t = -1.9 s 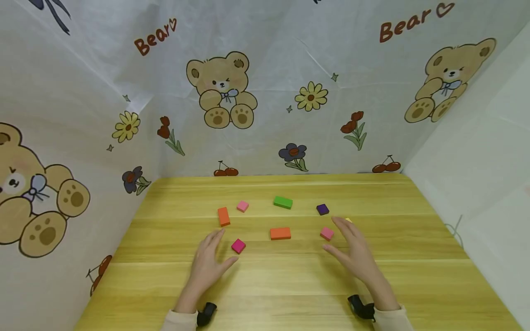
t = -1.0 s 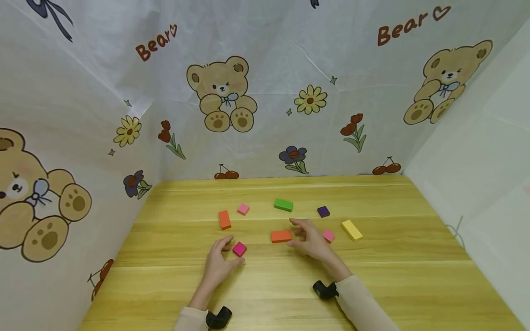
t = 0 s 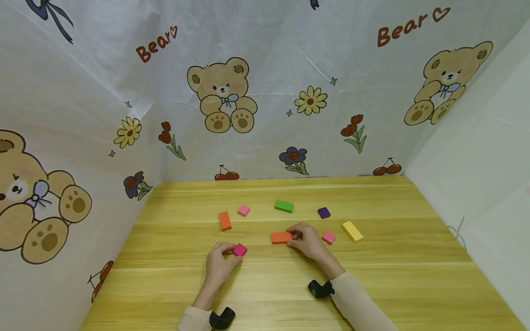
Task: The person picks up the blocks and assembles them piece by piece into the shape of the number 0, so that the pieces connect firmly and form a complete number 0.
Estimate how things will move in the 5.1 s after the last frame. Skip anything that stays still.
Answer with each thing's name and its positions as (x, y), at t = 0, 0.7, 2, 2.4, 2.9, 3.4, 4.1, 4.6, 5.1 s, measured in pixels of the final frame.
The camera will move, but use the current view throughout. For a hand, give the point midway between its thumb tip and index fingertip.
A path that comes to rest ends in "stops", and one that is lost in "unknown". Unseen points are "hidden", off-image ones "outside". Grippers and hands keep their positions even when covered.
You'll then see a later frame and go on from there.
magenta square block: (240, 250) (242, 253) (257, 271) (260, 272) stops
orange rectangular block: (282, 238) (286, 247) (281, 279) stops
left hand: (243, 254) (245, 257) (259, 275) (262, 277) stops
right hand: (291, 238) (295, 248) (290, 281) (290, 284) (290, 283) (290, 283) (300, 273) (293, 282) (295, 279)

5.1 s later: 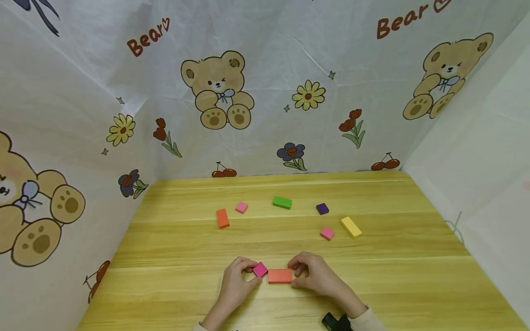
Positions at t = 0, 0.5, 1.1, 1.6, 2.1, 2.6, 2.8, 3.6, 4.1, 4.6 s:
pink square block: (327, 234) (327, 234) (328, 234) (327, 233) (322, 241) (311, 256) (306, 261) (299, 267) stops
right hand: (293, 276) (330, 233) (334, 235) (333, 236) (328, 244) (316, 258) (311, 264) (303, 271) stops

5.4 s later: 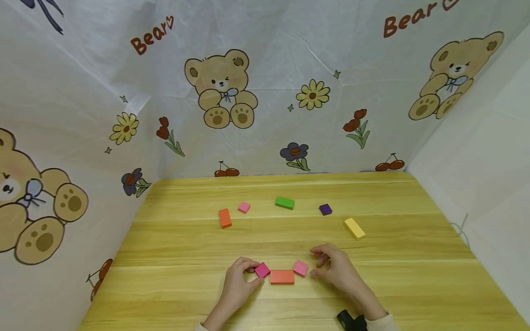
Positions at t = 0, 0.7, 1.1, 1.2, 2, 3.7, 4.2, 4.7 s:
yellow rectangular block: (354, 228) (354, 227) (353, 229) (352, 229) (348, 227) (301, 246) stops
right hand: (315, 263) (363, 224) (358, 229) (357, 229) (355, 229) (308, 249) stops

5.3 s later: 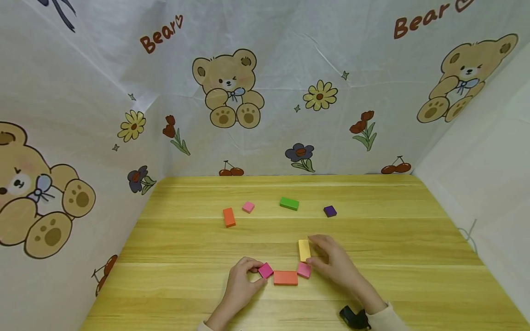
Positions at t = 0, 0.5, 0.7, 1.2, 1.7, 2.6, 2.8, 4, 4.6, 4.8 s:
orange rectangular block: (229, 218) (229, 218) (229, 218) (229, 218) (229, 218) (229, 218) (229, 218) (259, 245) (262, 251) (262, 251)
left hand: (269, 276) (269, 276) (269, 276) (269, 276) (268, 274) (229, 218) (229, 218) (259, 247) (262, 252) (263, 252)
right hand: (311, 250) (308, 258) (307, 259) stops

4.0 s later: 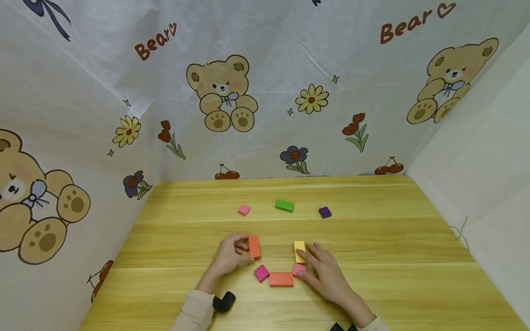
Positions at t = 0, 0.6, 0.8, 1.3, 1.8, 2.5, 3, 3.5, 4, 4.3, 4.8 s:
left hand: (255, 249) (258, 254) (259, 254) (259, 256) (258, 254) (259, 262) (264, 263) stops

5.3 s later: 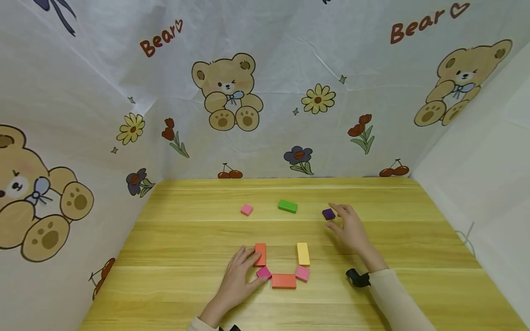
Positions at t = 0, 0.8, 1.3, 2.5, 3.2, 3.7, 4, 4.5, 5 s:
purple square block: (329, 214) (329, 214) (328, 215) (325, 216) (317, 220) (307, 225) (302, 228) (298, 233) (297, 236)
right hand: (332, 215) (335, 211) (334, 213) (332, 216) (324, 220) (314, 224) (308, 228) (304, 232) (303, 235)

